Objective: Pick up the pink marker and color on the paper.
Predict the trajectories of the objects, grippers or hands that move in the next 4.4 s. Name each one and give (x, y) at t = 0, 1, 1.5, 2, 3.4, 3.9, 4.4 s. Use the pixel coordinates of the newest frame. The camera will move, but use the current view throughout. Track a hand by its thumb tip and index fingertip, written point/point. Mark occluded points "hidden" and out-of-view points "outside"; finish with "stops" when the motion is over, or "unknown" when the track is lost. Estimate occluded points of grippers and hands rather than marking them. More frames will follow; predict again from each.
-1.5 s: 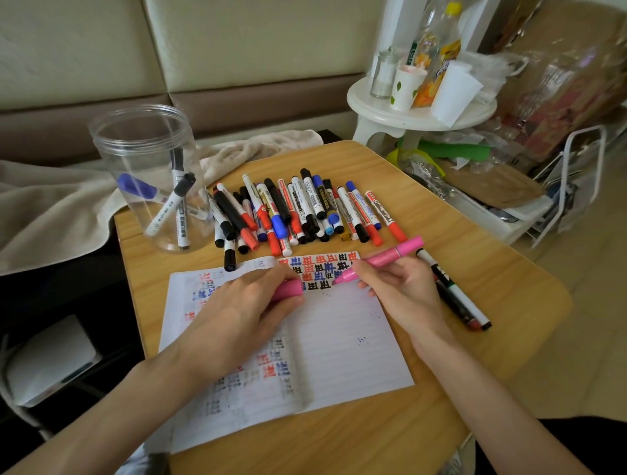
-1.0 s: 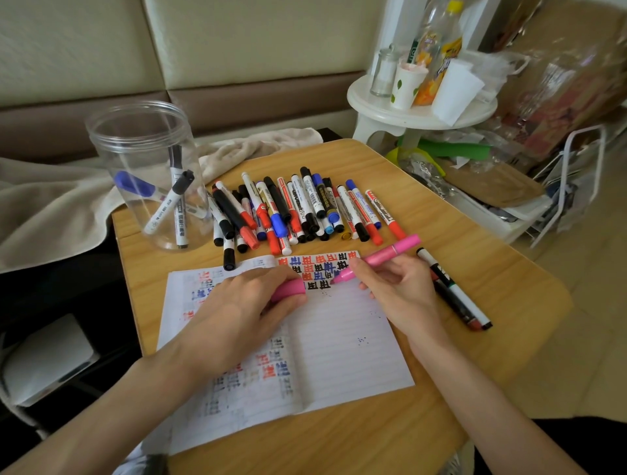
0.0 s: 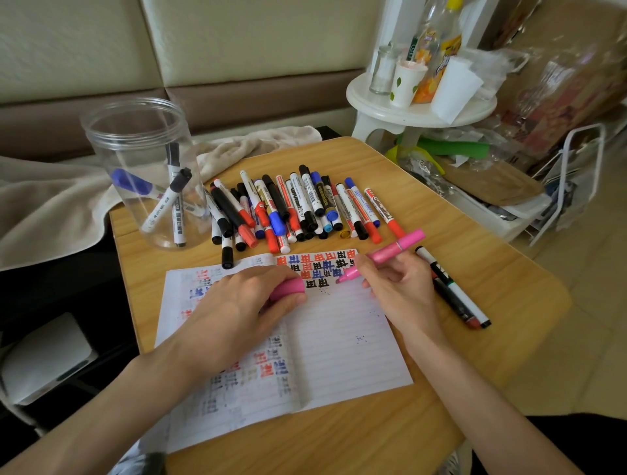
pink marker: (382, 256) (377, 255) (375, 256) (378, 256) (365, 256) (352, 264) (348, 270)
pink marker cap: (290, 287) (290, 287) (290, 288) (290, 289) (298, 280) (289, 268) (287, 265)
left hand: (305, 295)/(303, 282) (305, 296)/(301, 286) (306, 295)/(302, 285) (306, 294)/(302, 285) (307, 289)/(306, 276) (297, 278)/(305, 256) (292, 278)/(299, 253)
right hand: (357, 258)/(362, 263) (355, 258)/(358, 262) (351, 259)/(357, 264) (355, 257)/(360, 264) (339, 263)/(337, 264) (350, 263)/(342, 266) (336, 281)/(331, 260)

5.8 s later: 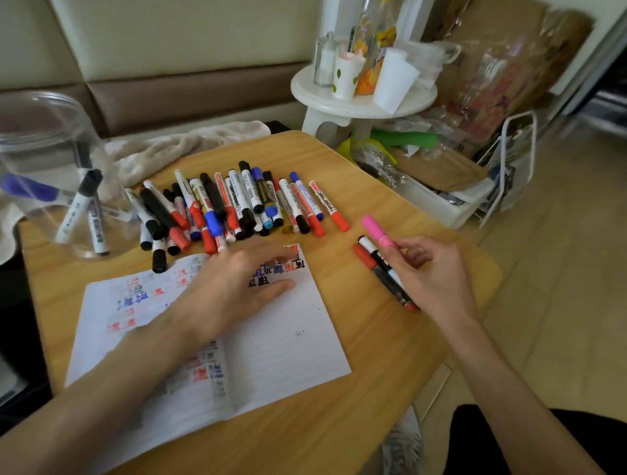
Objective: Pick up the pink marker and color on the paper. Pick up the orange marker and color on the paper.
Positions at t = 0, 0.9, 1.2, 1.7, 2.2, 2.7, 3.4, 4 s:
pink marker: (396, 253) (383, 273) stops
pink marker cap: (373, 228) hidden hidden hidden (368, 240) stops
orange marker with white barrel: (324, 200) (324, 200) (324, 197) (251, 197) (268, 239) (279, 240) stops
orange marker cap: (340, 221) (340, 221) (338, 216) (281, 221) (213, 265) (226, 263) stops
left hand: (292, 279)/(295, 249) (268, 265)/(272, 237) (234, 263)/(237, 235) (242, 259)/(252, 239) (233, 265)/(233, 255) (233, 262)/(236, 273) (236, 266)/(235, 279) (230, 263)/(232, 288)
right hand: (385, 243)/(390, 244) (345, 220)/(355, 211) (334, 217)/(346, 214) (290, 215)/(296, 222) (249, 245)/(247, 255) (263, 238)/(257, 248) (252, 245)/(249, 270) (245, 251)/(238, 256)

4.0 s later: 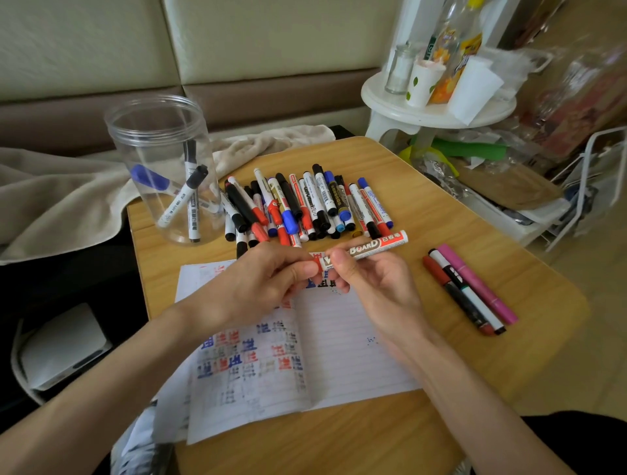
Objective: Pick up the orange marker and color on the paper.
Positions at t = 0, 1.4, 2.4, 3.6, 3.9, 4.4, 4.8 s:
orange marker with white barrel: (364, 250) (395, 252) stops
orange marker cap: (315, 263) (298, 284) stops
left hand: (315, 263)/(314, 287) (308, 289)/(308, 276) stops
right hand: (333, 253)/(324, 257) (363, 254)/(363, 258) (357, 260)/(360, 264) (358, 263)/(360, 264) (364, 259)/(365, 259) (360, 259)/(360, 267) (360, 262)/(360, 267)

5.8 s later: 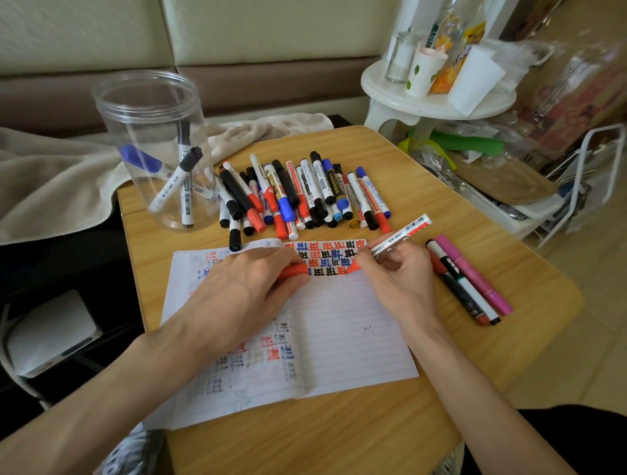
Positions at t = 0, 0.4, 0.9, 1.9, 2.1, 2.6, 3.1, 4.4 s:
orange marker with white barrel: (391, 241) (394, 238) (371, 248) (338, 253) (336, 254) (333, 261) (294, 212) (169, 195)
orange marker cap: (295, 269) (303, 256) (311, 258) (282, 247) (281, 248) (281, 253) (267, 162) (180, 157)
left hand: (308, 273)/(301, 269) (302, 260)/(309, 247) (313, 266)/(318, 249) (285, 250)/(300, 232) (280, 249)/(298, 234) (281, 254)/(296, 239) (274, 175)/(281, 171) (141, 108)/(138, 100)
right hand: (359, 251)/(358, 253) (361, 242)/(359, 239) (337, 258)/(338, 250) (342, 260)/(337, 242) (339, 260)/(335, 242) (335, 265)/(332, 246) (308, 241)/(313, 204) (222, 209)/(221, 179)

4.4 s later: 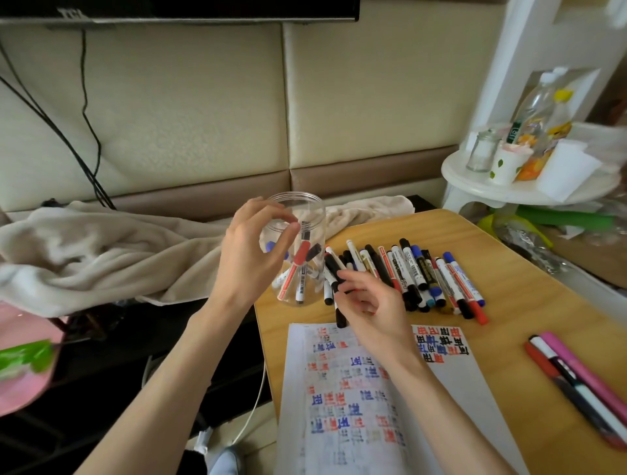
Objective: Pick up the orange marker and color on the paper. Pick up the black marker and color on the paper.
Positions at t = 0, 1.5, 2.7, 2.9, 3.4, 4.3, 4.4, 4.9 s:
black marker with white barrel: (450, 281) (453, 289) (487, 339) (488, 341) (490, 343) (488, 333) (495, 324) (417, 336)
black marker cap: (465, 309) (475, 312) (432, 350) (430, 351) (432, 356) (433, 350) (450, 348) (465, 357)
left hand: (295, 226)/(292, 219) (438, 325)/(437, 310) (434, 352)/(433, 369) (432, 354)/(426, 374) (442, 364)/(443, 375) (451, 357)/(451, 365) (446, 352)/(439, 336) (422, 339)/(411, 330)
right hand: (336, 295)/(337, 271) (477, 315)/(483, 316) (457, 339)/(447, 354) (454, 341)/(446, 358) (459, 346)/(448, 355) (465, 334)/(444, 341) (470, 329)/(444, 333) (454, 332)/(449, 365)

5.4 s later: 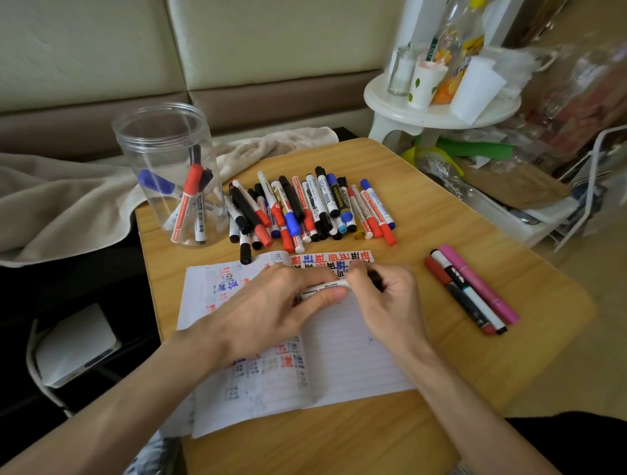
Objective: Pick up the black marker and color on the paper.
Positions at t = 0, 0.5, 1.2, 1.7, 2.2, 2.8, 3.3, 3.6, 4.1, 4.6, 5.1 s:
black marker with white barrel: (322, 289) (322, 292) (293, 260) (305, 260) (316, 266) (412, 246) (411, 245) (407, 252) stops
black marker cap: (374, 280) (378, 286) (364, 267) (321, 269) (322, 279) (312, 274) (305, 267) (304, 264) (301, 261) (304, 268) (305, 268)
left hand: (344, 288)/(340, 296) (347, 293)/(341, 315) (321, 289)/(314, 278) (331, 281)/(332, 262) (340, 285)/(343, 264) (329, 279)/(319, 273) (327, 271)/(311, 269) (314, 260)/(308, 277) (302, 264)/(318, 252) (308, 277)/(317, 259) (308, 276)/(317, 259)
right hand: (347, 268)/(371, 306) (354, 268)/(367, 314) (354, 271)/(349, 272) (335, 278)/(327, 271) (327, 269)/(325, 266) (415, 229)/(400, 216) (379, 250)/(376, 258) (374, 258)/(372, 259) (372, 260)/(371, 266) stops

